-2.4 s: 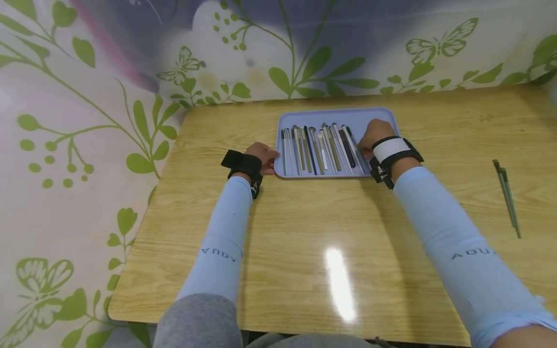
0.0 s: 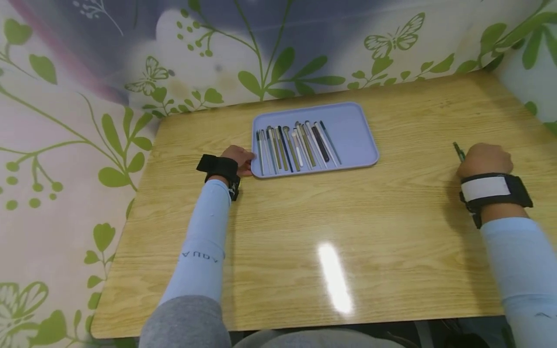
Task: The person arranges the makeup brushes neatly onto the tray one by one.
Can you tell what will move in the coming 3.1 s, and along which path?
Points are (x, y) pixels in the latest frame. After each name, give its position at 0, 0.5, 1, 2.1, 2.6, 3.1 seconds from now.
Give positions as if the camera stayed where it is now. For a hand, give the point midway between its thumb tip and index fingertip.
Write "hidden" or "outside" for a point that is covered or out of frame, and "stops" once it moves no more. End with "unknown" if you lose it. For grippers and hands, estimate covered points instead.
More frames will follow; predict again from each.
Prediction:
green makeup brush: hidden hidden (339, 133) (334, 145) stops
long dark green makeup brush: (458, 150) (458, 150) (458, 150) hidden (441, 150) hidden

